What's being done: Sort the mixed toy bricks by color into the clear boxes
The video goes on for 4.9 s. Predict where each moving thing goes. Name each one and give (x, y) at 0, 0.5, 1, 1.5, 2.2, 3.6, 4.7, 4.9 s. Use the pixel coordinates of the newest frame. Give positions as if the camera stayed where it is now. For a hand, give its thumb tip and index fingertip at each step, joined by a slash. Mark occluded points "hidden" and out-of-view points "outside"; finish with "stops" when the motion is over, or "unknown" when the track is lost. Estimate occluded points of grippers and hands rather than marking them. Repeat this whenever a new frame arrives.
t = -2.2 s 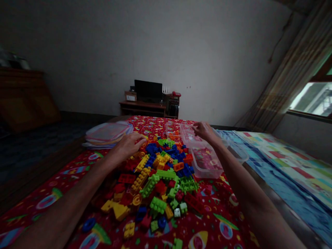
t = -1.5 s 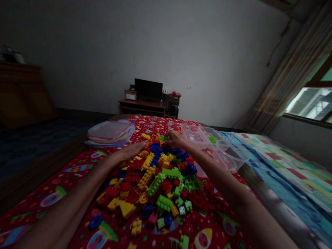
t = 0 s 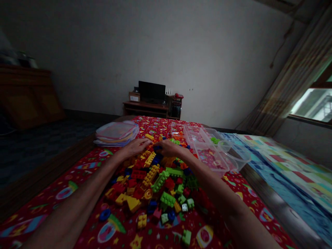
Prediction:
rounded blue brick: (157, 148) (161, 150) (172, 148) (218, 133) hidden hidden hidden hidden
blue brick: hidden hidden hidden hidden (160, 156) (172, 147) (225, 128) (235, 139)
left hand: (153, 142)/(152, 147) (160, 152)/(163, 150) (174, 146)/(169, 151) (161, 154)/(162, 150) (161, 159)/(164, 156) (168, 146)/(164, 146) (171, 160)/(171, 158) (166, 157)/(167, 156)
right hand: (159, 152)/(153, 150) (176, 145)/(171, 142) (169, 154)/(166, 144) (218, 135)/(215, 133) (210, 138)/(207, 138) (176, 146)/(171, 142) (226, 132)/(226, 126) (239, 142)/(237, 138)

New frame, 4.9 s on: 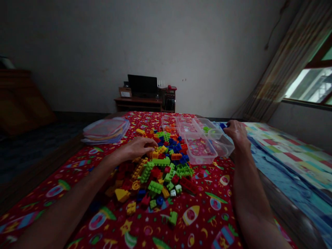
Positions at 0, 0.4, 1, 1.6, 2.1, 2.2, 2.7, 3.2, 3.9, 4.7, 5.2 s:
wide yellow brick: hidden (147, 152) (147, 153) (156, 141) (158, 141) (163, 136) (192, 122) (192, 127) (184, 131) stops
dark yellow brick: hidden hidden hidden hidden hidden hidden hidden hidden (157, 138) (194, 131) (194, 131)
narrow light green brick: (161, 162) (161, 162) (161, 162) (161, 162) (161, 162) (161, 162) (161, 162) (161, 162) (161, 162) (159, 163) (145, 152)
left hand: (154, 149)/(156, 148) (147, 145)/(151, 144) (141, 152)/(148, 147) (153, 134)/(153, 133) (150, 136)/(150, 136) (141, 138)/(143, 137) (137, 153)/(146, 149) unknown
right hand: (227, 128)/(225, 125) (211, 122)/(210, 121) (167, 146)/(165, 150) (161, 141)/(156, 140) (159, 146)/(156, 138) (164, 141)/(162, 133) (192, 126)/(191, 121) (194, 130)/(193, 130) (160, 143)/(154, 136) (169, 149)/(164, 145) (168, 146)/(164, 144)

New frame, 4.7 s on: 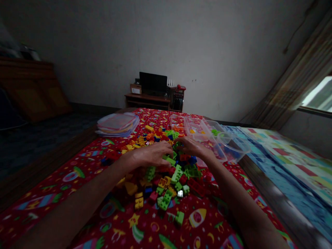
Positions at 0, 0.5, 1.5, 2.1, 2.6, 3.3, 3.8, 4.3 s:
narrow light green brick: (169, 160) (158, 149) stops
left hand: (170, 166)/(172, 160) (155, 134)/(153, 136) unknown
right hand: (178, 148)/(172, 143) (177, 145)/(173, 142) (181, 137)/(177, 139) (183, 137)/(179, 139) (183, 139)/(180, 143) (170, 148)/(170, 147) (171, 142)/(167, 139) (190, 132)/(187, 131)

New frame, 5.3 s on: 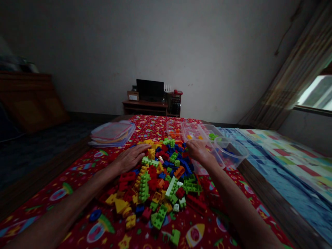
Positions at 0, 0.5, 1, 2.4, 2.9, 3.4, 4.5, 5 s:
narrow light green brick: (150, 162) (150, 162) (150, 162) (160, 150) (187, 134) (212, 136) hidden hidden
wide green brick: (144, 187) (144, 187) (144, 187) (144, 187) (144, 187) hidden (160, 143) (209, 130)
left hand: (145, 153)/(150, 147) (144, 153)/(151, 147) (145, 153)/(150, 146) (154, 157)/(157, 148) (140, 176)/(149, 174) unknown
right hand: (189, 147)/(187, 149) (189, 142)/(191, 147) (210, 128)/(211, 130) (166, 153)/(168, 153) (190, 131)/(194, 140) (215, 127)/(212, 131) (167, 147)/(165, 144) (209, 125)/(211, 127)

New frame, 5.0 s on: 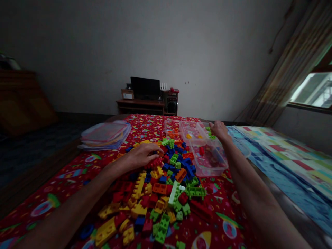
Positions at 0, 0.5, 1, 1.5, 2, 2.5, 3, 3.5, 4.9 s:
long red brick: (154, 163) (154, 163) (158, 145) (186, 129) hidden hidden hidden hidden hidden
left hand: (158, 155)/(163, 155) (151, 155)/(150, 156) (138, 152)/(142, 151) (142, 156)/(142, 155) (144, 154)/(145, 154) (156, 163)/(162, 155) (155, 163)/(157, 160) (154, 163)/(156, 161) (156, 163)/(158, 159)
right hand: (209, 123)/(211, 126) (170, 151)/(170, 154) (167, 149)/(170, 152) (194, 132)/(192, 135) (207, 139)/(199, 137) (172, 163)/(171, 157) unknown

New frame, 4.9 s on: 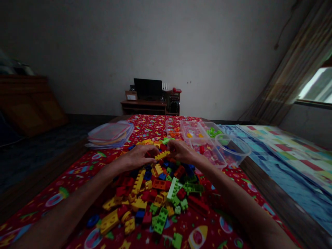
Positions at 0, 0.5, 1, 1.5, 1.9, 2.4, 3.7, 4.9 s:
long thin yellow brick: (162, 156) (176, 135) (192, 134) stops
long orange brick: hidden hidden hidden hidden (144, 144) (154, 144) (172, 132) (174, 135)
left hand: (156, 161)/(158, 157) (157, 154)/(158, 152) (152, 150)/(154, 150) (151, 152)/(154, 149) (143, 145)/(144, 141) (149, 147)/(150, 142) (148, 146)/(155, 138) (143, 153)/(144, 149)
right hand: (171, 155)/(169, 152) (180, 138)/(181, 138) (193, 131)/(190, 129) (177, 153)/(174, 153) (177, 155)/(171, 153) (172, 151)/(170, 154) (176, 138)/(176, 137) (170, 152)/(168, 150)

